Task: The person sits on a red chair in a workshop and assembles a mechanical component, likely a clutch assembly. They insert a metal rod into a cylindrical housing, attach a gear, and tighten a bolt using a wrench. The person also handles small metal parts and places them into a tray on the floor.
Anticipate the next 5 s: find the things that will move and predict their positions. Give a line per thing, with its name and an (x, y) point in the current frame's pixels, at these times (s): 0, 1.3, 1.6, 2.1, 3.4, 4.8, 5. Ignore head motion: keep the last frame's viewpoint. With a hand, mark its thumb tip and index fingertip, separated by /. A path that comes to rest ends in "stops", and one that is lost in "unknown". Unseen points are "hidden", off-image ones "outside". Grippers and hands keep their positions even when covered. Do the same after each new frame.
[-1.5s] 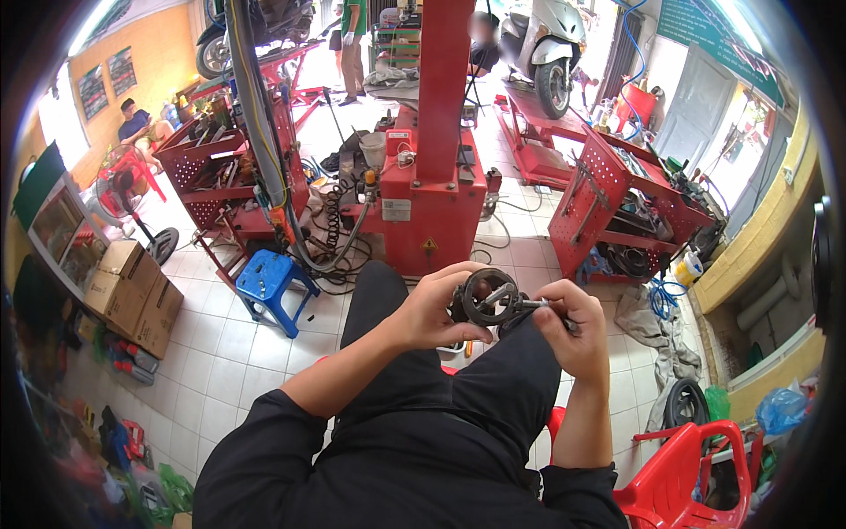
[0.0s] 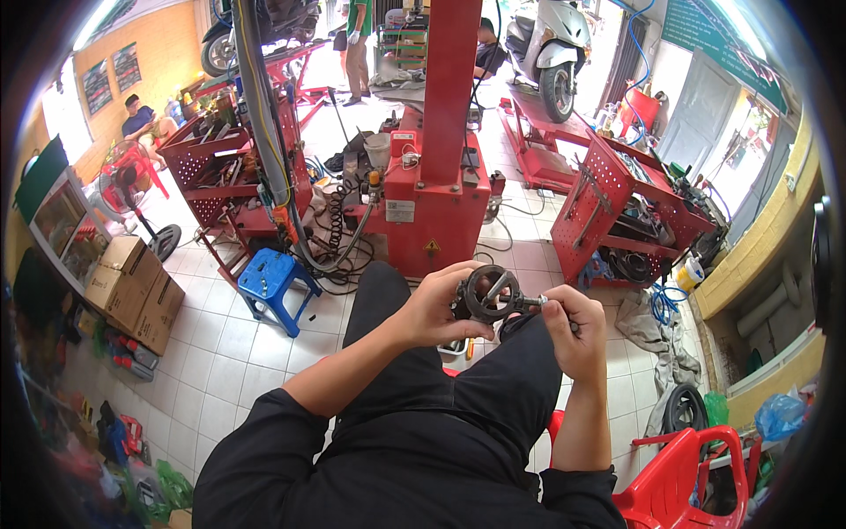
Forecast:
cylindrical metal housing with rod: (489, 295) (491, 296) (490, 295) (489, 296) (493, 303) (497, 338) (497, 333)
metal bolt with knob: (539, 302) (540, 306) (538, 303) (537, 304) (540, 312) (552, 338) (550, 334)
left hand: (490, 344)/(498, 288) (491, 346)/(500, 287) (491, 347)/(501, 287) (491, 344)/(499, 286) (492, 350)/(496, 295) (494, 357)/(494, 325) (494, 370)/(495, 324)
right hand: (540, 307)/(542, 298) (543, 307)/(542, 299) (543, 306)/(541, 300) (537, 308)/(540, 303) (535, 318)/(537, 312) (547, 344)/(545, 330) (545, 341)/(546, 328)

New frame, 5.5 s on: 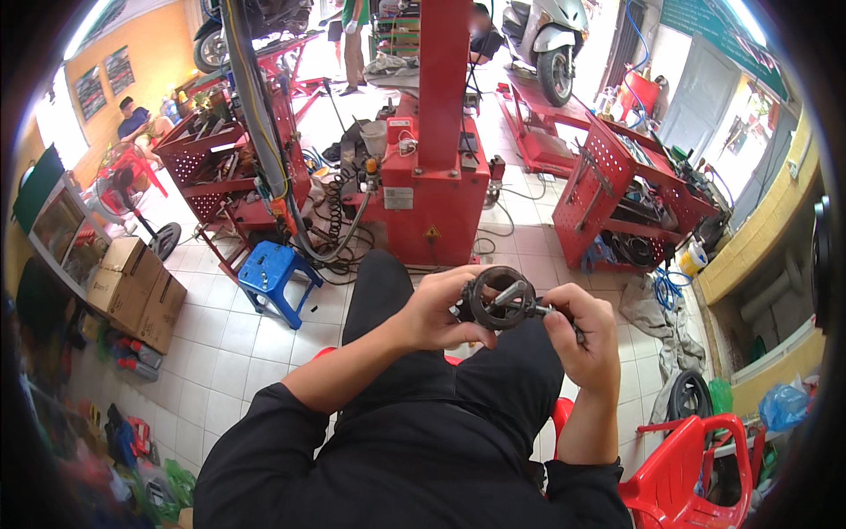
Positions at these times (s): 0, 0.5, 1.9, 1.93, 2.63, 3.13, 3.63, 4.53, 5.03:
cylindrical metal housing with rod: (498, 298) (495, 280) (498, 282) (499, 282) (514, 294) (487, 306) stops
metal bolt with knob: (547, 311) (541, 288) hidden hidden (551, 272) (526, 290) (532, 281) (521, 279) (518, 277)
left hand: (488, 356)/(498, 293) (494, 328)/(496, 272) (507, 307)/(504, 261) (506, 311)/(506, 265) (493, 271)/(513, 282) (471, 253)/(513, 300) (461, 251)/(506, 283) stops
right hand: (546, 313)/(546, 310) (547, 283)/(537, 296) (499, 283)/(531, 296) (501, 282)/(533, 296) (537, 273)/(562, 288) (522, 285)/(536, 278) (530, 286)/(530, 275) (518, 285)/(524, 276) (516, 277)/(520, 257)

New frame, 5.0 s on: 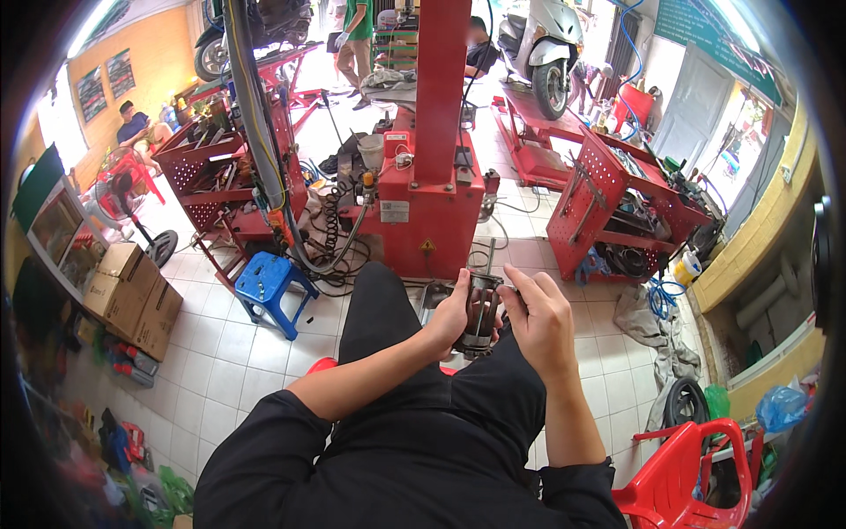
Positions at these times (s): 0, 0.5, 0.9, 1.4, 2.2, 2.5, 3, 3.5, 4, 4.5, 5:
cylindrical metal housing with rod: (480, 315) (478, 310) (478, 311) (475, 309) (459, 291) (459, 289) (464, 295) (470, 310) (472, 312) (464, 300) (469, 304)
metal bolt with knob: (512, 289) (509, 287) (514, 287) (506, 291) (485, 281) (482, 283) (487, 289) (497, 290) (506, 291) (515, 292) (510, 279)
left hand: (461, 268)/(497, 300) (458, 266)/(498, 299) (458, 268)/(497, 300) (456, 266)/(495, 297) (435, 259)/(476, 276) (435, 259)/(476, 276) (442, 259)/(483, 280) (456, 268)/(491, 295) (458, 270)/(492, 296) (442, 261)/(480, 286) (447, 261)/(485, 288)
right hand: (510, 289)/(514, 270) (523, 292)/(522, 279) (519, 288)/(527, 281) (513, 290)/(513, 282) (490, 274)/(486, 276) (487, 282)/(479, 285) (490, 289)/(482, 292) (479, 302)/(476, 307) (479, 300)/(474, 305) (521, 277)/(514, 281) (509, 283)/(507, 275)

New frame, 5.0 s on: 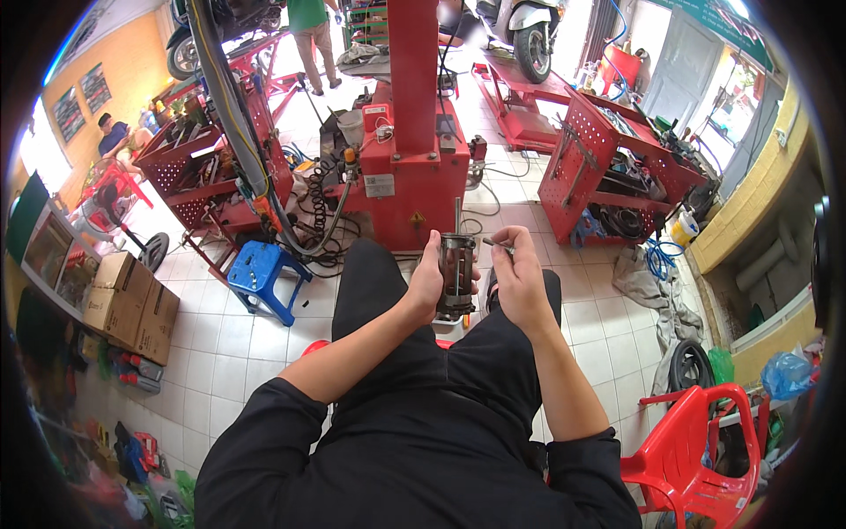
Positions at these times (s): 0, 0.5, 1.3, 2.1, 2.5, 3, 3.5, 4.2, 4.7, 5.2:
metal bolt with knob: (497, 245) (492, 247) (484, 254) (482, 252) (482, 246) (482, 249) stops
left hand: (430, 230)/(473, 256) (438, 233)/(475, 258) (465, 254)/(468, 258) (470, 250)/(470, 261) (466, 245)/(468, 260) (463, 244)/(466, 257) (478, 262)/(471, 262) (465, 246)/(469, 258) stops
right hand: (497, 248)/(494, 240) (494, 252)/(498, 241) (485, 254)/(502, 264) (490, 250)/(503, 261) (494, 255)/(493, 236) (496, 252)/(503, 252) (501, 244)/(506, 270) (493, 252)/(498, 253) stops

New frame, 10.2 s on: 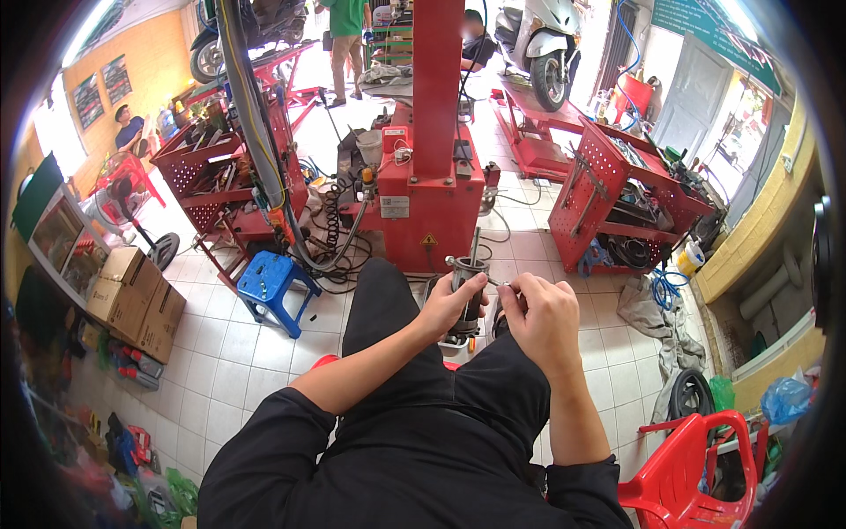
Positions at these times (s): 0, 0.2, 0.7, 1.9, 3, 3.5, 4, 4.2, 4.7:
right hand: (505, 291)/(517, 287) (504, 291)/(516, 287) (507, 293)/(516, 283) (496, 295)/(518, 304) (494, 301)/(515, 302) (496, 302)/(512, 291) stops

